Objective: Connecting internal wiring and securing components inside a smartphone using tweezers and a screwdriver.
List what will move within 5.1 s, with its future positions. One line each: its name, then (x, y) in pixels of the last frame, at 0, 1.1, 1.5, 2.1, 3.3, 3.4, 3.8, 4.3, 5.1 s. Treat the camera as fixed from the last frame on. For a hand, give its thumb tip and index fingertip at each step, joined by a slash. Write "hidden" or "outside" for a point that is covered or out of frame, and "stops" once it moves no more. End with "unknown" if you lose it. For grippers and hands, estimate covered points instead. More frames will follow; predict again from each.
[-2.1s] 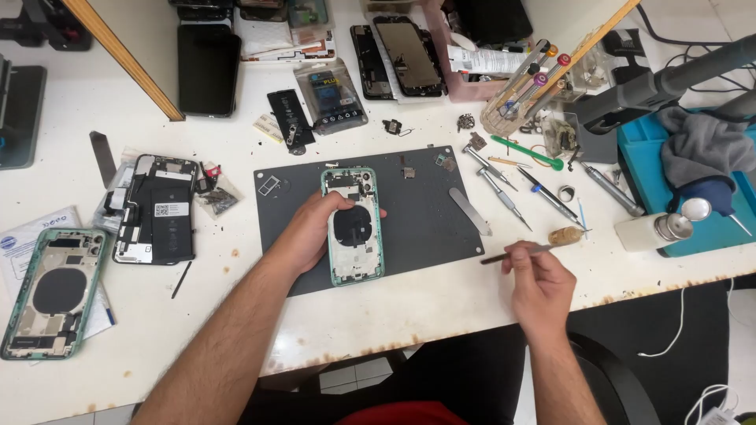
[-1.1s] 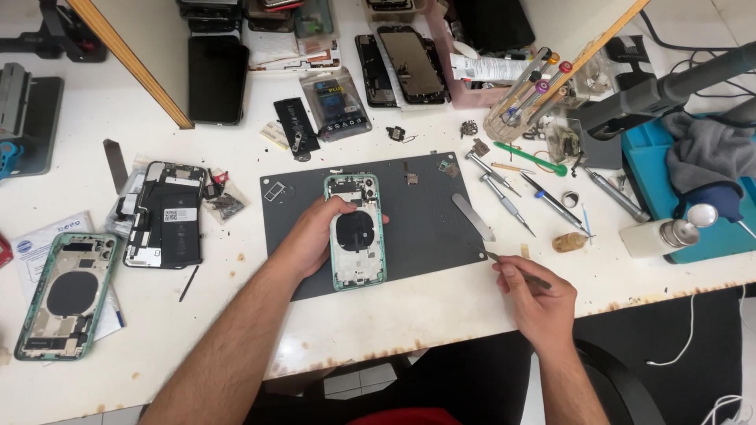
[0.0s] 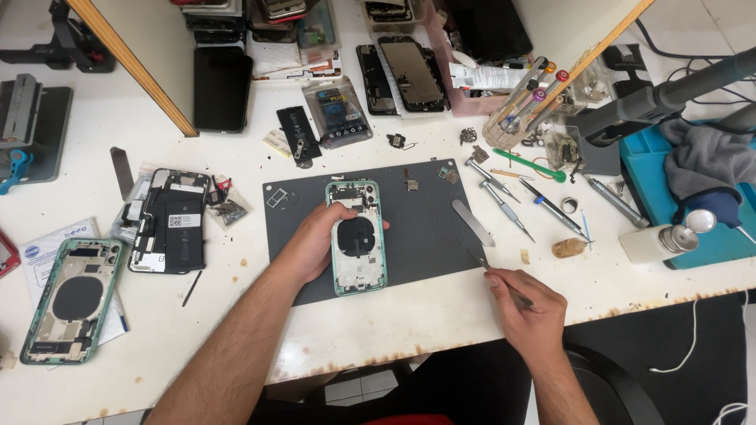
green phone housing with black coil: (357, 236) (369, 248) (373, 247) (375, 252) (366, 259) stops
flat metal tweezers: (502, 280) (429, 262) (427, 255) (416, 258) (417, 252) (417, 253) (415, 252) (409, 245) (406, 245)
left hand: (353, 212)/(380, 218) (360, 231)/(373, 185) (348, 213)/(373, 181) (347, 203)/(379, 185) (352, 203)/(385, 191) (352, 203)/(385, 193) (353, 204)/(386, 194) (359, 206)/(389, 196) (360, 206)/(390, 197)
right hand: (491, 280)/(489, 274) (419, 265)/(419, 253) (415, 256)/(415, 245) (407, 257)/(405, 247) (410, 259)/(414, 243) (410, 260)/(413, 243) (408, 256)/(409, 243) (411, 249)/(403, 237) (411, 254)/(400, 240)

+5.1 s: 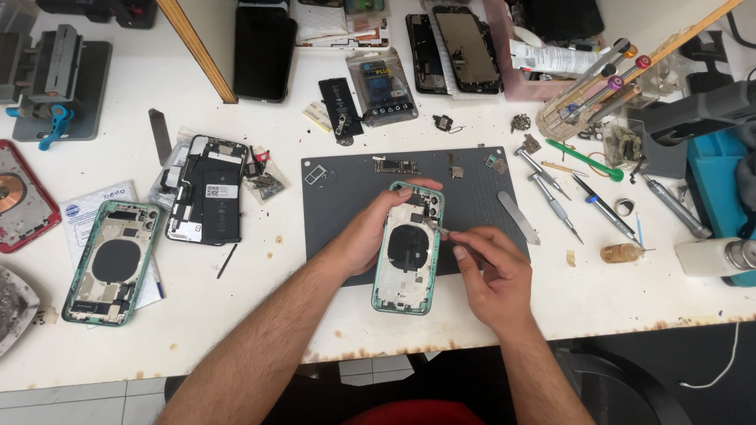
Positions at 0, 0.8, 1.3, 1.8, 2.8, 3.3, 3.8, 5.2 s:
right hand: (459, 247)/(451, 232) (470, 254)/(461, 236) (448, 248)/(448, 231) (446, 239)/(443, 225) stops

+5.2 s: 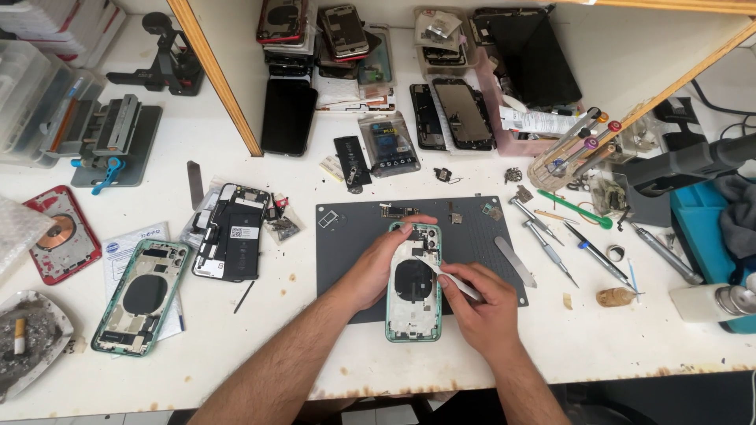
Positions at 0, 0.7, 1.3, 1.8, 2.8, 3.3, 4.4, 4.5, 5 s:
green phone housing with black coil: (415, 281) (415, 279) (418, 279) (419, 279) (419, 276) (422, 276) (422, 279) (423, 278) (433, 277)
left hand: (409, 224)/(436, 224) (409, 223)/(436, 222) (412, 224)/(436, 220) (412, 240)/(434, 219) (407, 242)/(429, 217) (405, 239)/(431, 217) (394, 223)/(430, 212) (389, 217)/(431, 210) (401, 222)/(433, 210)

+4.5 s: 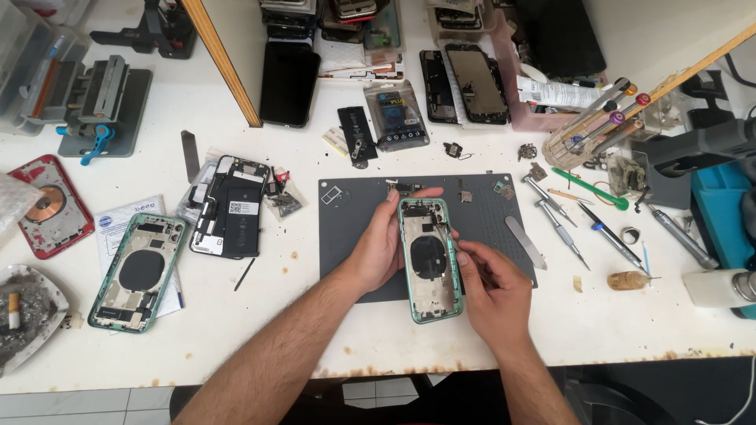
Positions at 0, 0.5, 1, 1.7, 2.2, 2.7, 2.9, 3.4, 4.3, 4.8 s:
green phone housing with black coil: (430, 260) (441, 259) (448, 261) (448, 262) (442, 259) (415, 243) (415, 245) (418, 246) (401, 241) (405, 241)
flat metal tweezers: (467, 256) (470, 258) (474, 258) (473, 260) (472, 265) (480, 239) (475, 236) (490, 239) (564, 257) (564, 257)
left hand: (396, 196)/(441, 188) (409, 201)/(443, 188) (419, 217)/(443, 197) (418, 219)/(444, 198) (411, 208)/(444, 193) (401, 193)/(440, 190) (434, 243)/(435, 200) (437, 230)/(436, 203) (414, 209)/(408, 187) (420, 215)/(419, 192)
right hand: (461, 254)/(460, 242) (463, 256)/(462, 243) (466, 258)/(463, 243) (464, 258)/(460, 244) (462, 264)/(461, 249) (484, 250)/(477, 236) (475, 245)/(470, 233) (492, 248)/(484, 236) (614, 232)/(607, 229) (560, 229)/(554, 229)

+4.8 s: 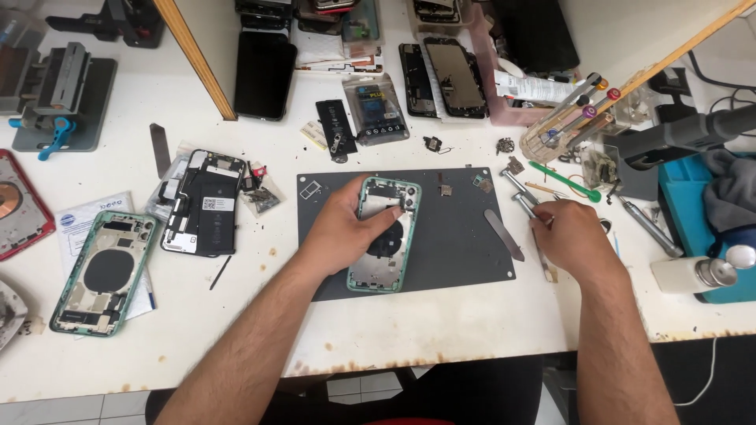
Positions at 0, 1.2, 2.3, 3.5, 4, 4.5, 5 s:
silver precision screwdriver: (534, 216) (455, 215) (450, 203) (442, 203) (438, 207) (434, 208) (432, 210)
left hand: (399, 208)/(397, 186) (378, 231)/(399, 197) (383, 243)/(411, 210) (386, 236)/(407, 201) (387, 239)/(407, 203) stops
right hand: (536, 221)/(531, 221) (433, 233)/(433, 211) (446, 234)/(456, 198) (437, 230)/(479, 191) (429, 233)/(468, 192) (429, 235)/(465, 196) (429, 236)/(459, 199)

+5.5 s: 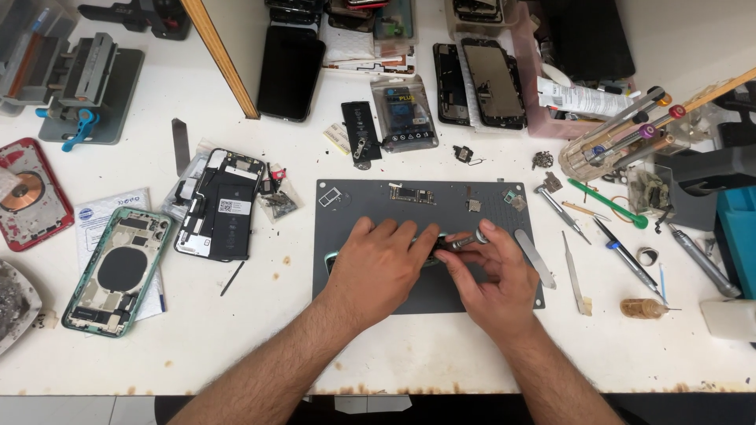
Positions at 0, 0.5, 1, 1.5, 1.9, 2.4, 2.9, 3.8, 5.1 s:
right hand: (455, 258)/(491, 222) (455, 256)/(490, 218) (453, 254)/(479, 215) (447, 252)/(471, 214) (453, 247)/(477, 208) (459, 247)/(476, 208) (455, 253)/(478, 210) (447, 255)/(485, 215) (448, 255)/(482, 219)

